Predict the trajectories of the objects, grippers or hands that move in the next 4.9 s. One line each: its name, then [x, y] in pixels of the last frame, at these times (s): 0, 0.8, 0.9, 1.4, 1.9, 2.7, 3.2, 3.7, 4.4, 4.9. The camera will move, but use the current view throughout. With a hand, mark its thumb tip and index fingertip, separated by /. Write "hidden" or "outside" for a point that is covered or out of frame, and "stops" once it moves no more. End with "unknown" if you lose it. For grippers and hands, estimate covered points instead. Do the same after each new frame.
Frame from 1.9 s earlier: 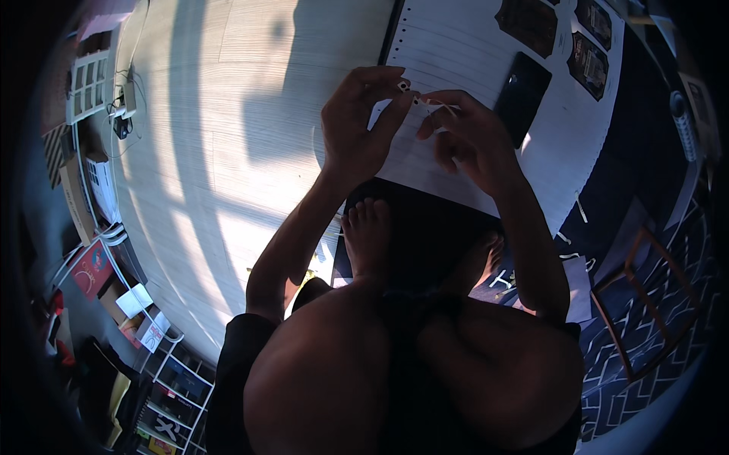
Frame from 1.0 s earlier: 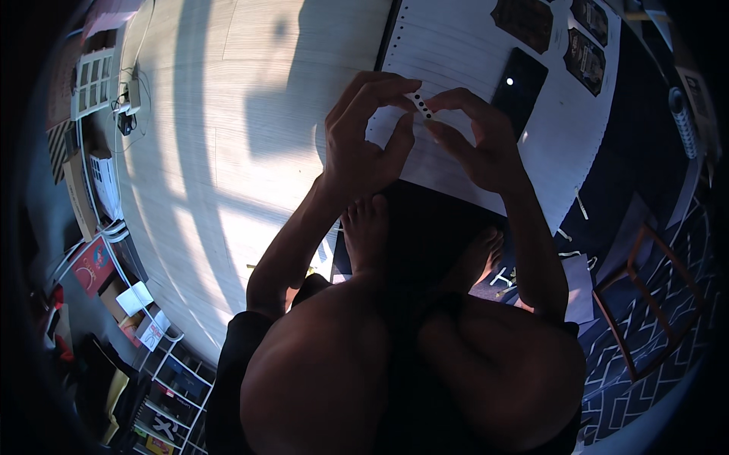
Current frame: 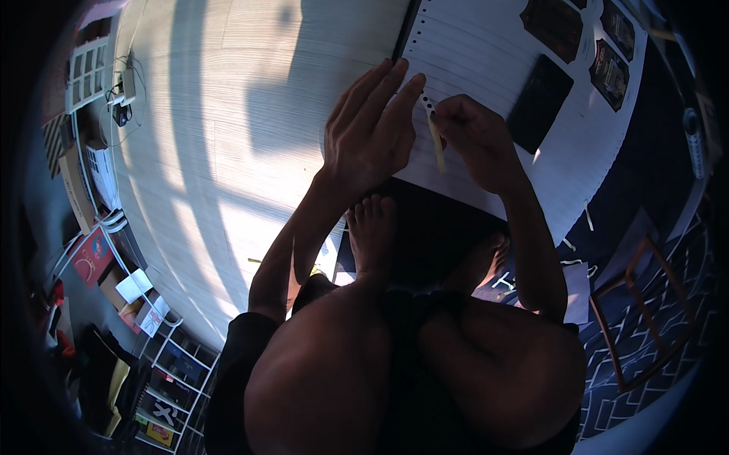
perforated paper tape strip: [433, 121] [426, 85] [426, 86] [426, 88] [423, 89] [420, 98] [433, 108] [419, 103] [406, 97] [431, 81]
left hand: [401, 107]/[419, 77] [395, 70]/[403, 49] [395, 72]/[407, 50] [395, 79]/[412, 54] [389, 84]/[403, 60] [387, 92]/[398, 67] [390, 95]/[403, 73] [389, 95]/[395, 71] [385, 106]/[403, 83] [390, 98]/[399, 75]
right hand: [436, 117]/[432, 119] [428, 76]/[428, 87] [427, 77]/[427, 88] [427, 78]/[427, 88] [424, 86]/[424, 95] [422, 92]/[422, 96] [430, 90]/[430, 94] [419, 92]/[419, 92] [412, 86]/[416, 92] [417, 91]/[427, 75]

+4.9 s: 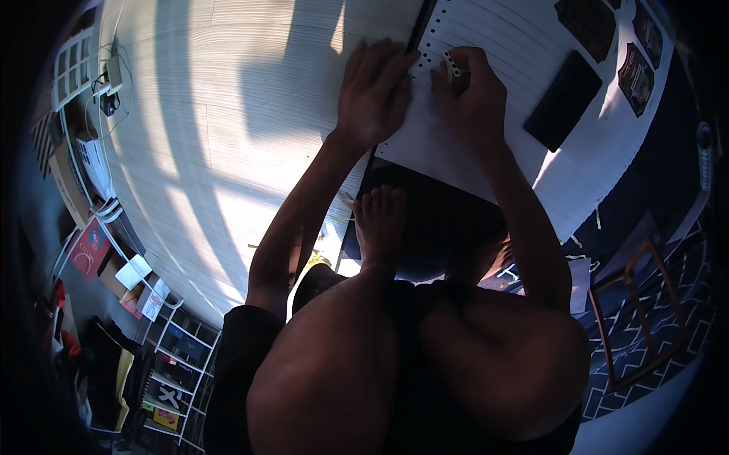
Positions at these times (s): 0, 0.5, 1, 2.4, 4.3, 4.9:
perforated paper tape strip: [452, 66] [431, 56] [434, 53] [446, 53] [468, 96] [505, 142]
left hand: [405, 80]/[416, 56] [408, 77]/[420, 53] [408, 77]/[422, 53] [390, 92]/[402, 70] [454, 99]/[460, 85] [490, 144]/[498, 136]
right hand: [436, 76]/[449, 59] [436, 67]/[451, 48] [433, 68]/[440, 73] [420, 84]/[421, 86] [470, 106]/[470, 102] [512, 149]/[501, 144]

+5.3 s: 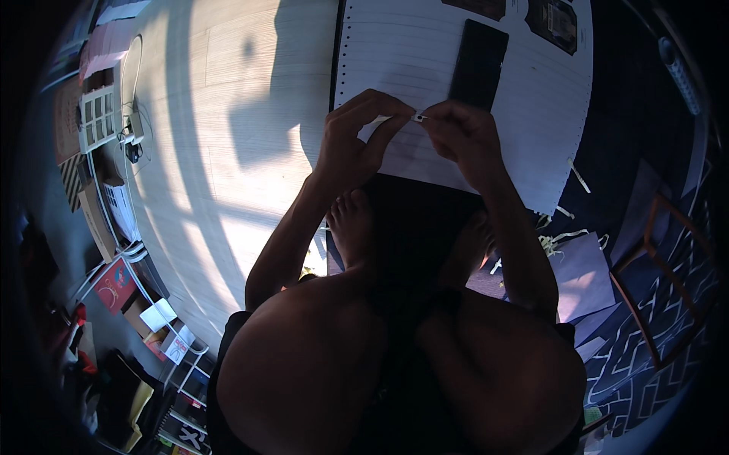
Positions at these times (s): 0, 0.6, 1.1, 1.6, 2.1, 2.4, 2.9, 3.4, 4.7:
perforated paper tape strip: [419, 117] [418, 134] [429, 127] [429, 134] [424, 142] [447, 139] [414, 139] [374, 134] [362, 126]
left hand: [399, 118]/[406, 112] [411, 127]/[417, 120] [414, 131]/[416, 126] [417, 136]/[418, 129] [408, 142]/[408, 137] [406, 170]/[407, 166] [404, 175]/[408, 164] [359, 133]/[361, 116] [348, 138]/[345, 113]
right hand: [428, 119]/[418, 120] [430, 133]/[424, 130] [430, 134]/[430, 125] [432, 140]/[431, 125] [433, 151]/[435, 144] [453, 155]/[456, 151] [423, 157]/[421, 151] [382, 150]/[383, 147] [373, 134]/[376, 137]

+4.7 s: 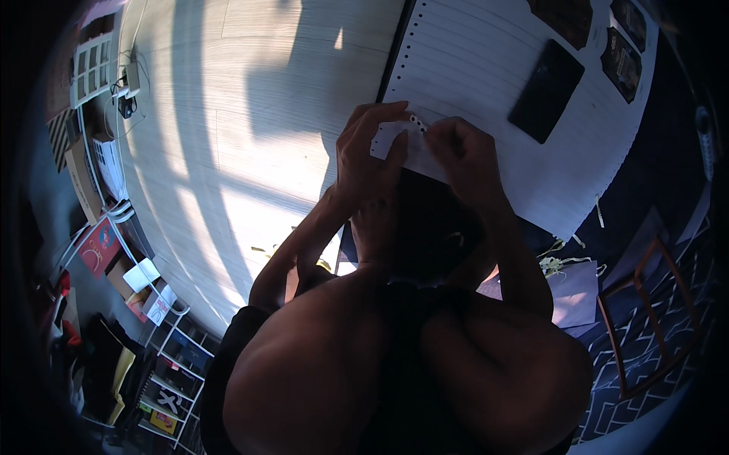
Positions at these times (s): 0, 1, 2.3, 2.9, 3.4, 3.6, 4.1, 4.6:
perforated paper tape strip: [417, 123] [399, 98] [390, 124] [388, 128] [385, 121] [386, 123] [383, 132] [383, 132]
left hand: [399, 133]/[402, 104] [384, 116]/[394, 90] [381, 129]/[379, 110] [378, 133]/[374, 110] [371, 136]/[379, 116] [374, 138]/[384, 115] [366, 141]/[371, 119] [376, 153]/[384, 127]
right hand: [428, 134]/[428, 136] [407, 103]/[411, 103] [398, 129]/[399, 129] [397, 133]/[398, 132] [396, 125]/[400, 126] [395, 123]/[400, 124] [393, 131]/[397, 132] [389, 146]/[400, 146]

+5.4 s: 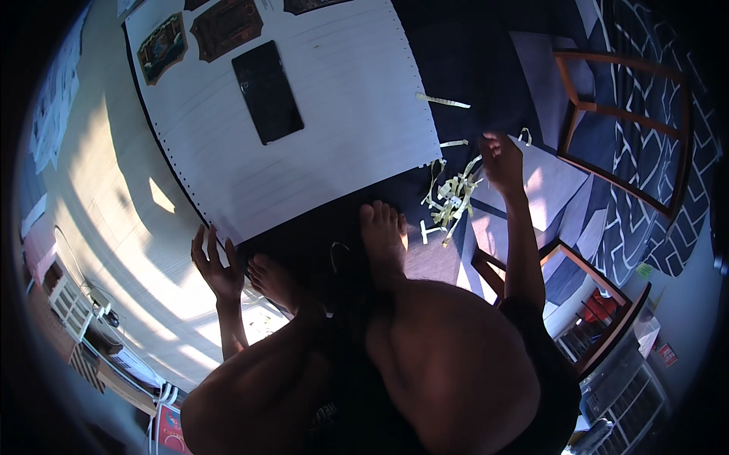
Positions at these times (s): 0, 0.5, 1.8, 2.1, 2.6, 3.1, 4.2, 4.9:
perforated paper tape strip: [443, 101] [432, 120] [293, 211] [291, 211] [291, 210] [286, 216] [287, 233] [285, 216]
left hand: [227, 241]/[212, 227] [234, 238]/[220, 221] [285, 225]/[289, 218] [287, 225]/[289, 218] [287, 224]/[289, 216] [282, 223]/[279, 208] stops
right hand: [479, 142]/[483, 135] [453, 126]/[452, 125] [306, 206]/[304, 204] [303, 210]/[300, 209] [304, 209]/[301, 208] [297, 213]/[294, 212] [296, 213]/[290, 216] [294, 218]/[288, 218]

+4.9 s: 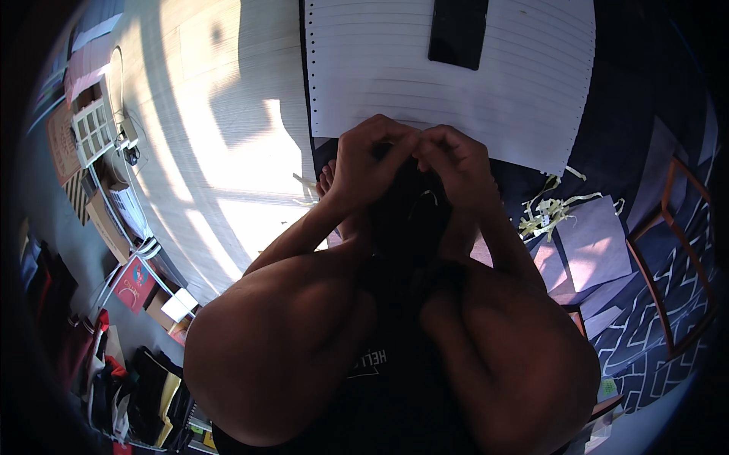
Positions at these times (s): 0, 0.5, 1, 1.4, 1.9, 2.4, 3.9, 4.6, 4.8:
perforated paper tape strip: [418, 138] [415, 141] [402, 132] [411, 127] [409, 159] [411, 120] [350, 139] [330, 132] [329, 130]
left hand: [405, 144]/[412, 133] [404, 146]/[415, 132] [383, 112]/[389, 115] [388, 123]/[387, 118] [388, 159]/[389, 151] [381, 134]/[385, 114] [297, 137]/[291, 126] [321, 149]/[311, 126] [324, 149]/[315, 126]
right hand: [424, 145]/[416, 142] [428, 141]/[419, 140] [422, 157]/[419, 156] [427, 181]/[432, 174] [401, 183]/[390, 148] [422, 145]/[425, 108] [363, 149]/[367, 155] [338, 137]/[345, 148] [340, 137]/[347, 148]

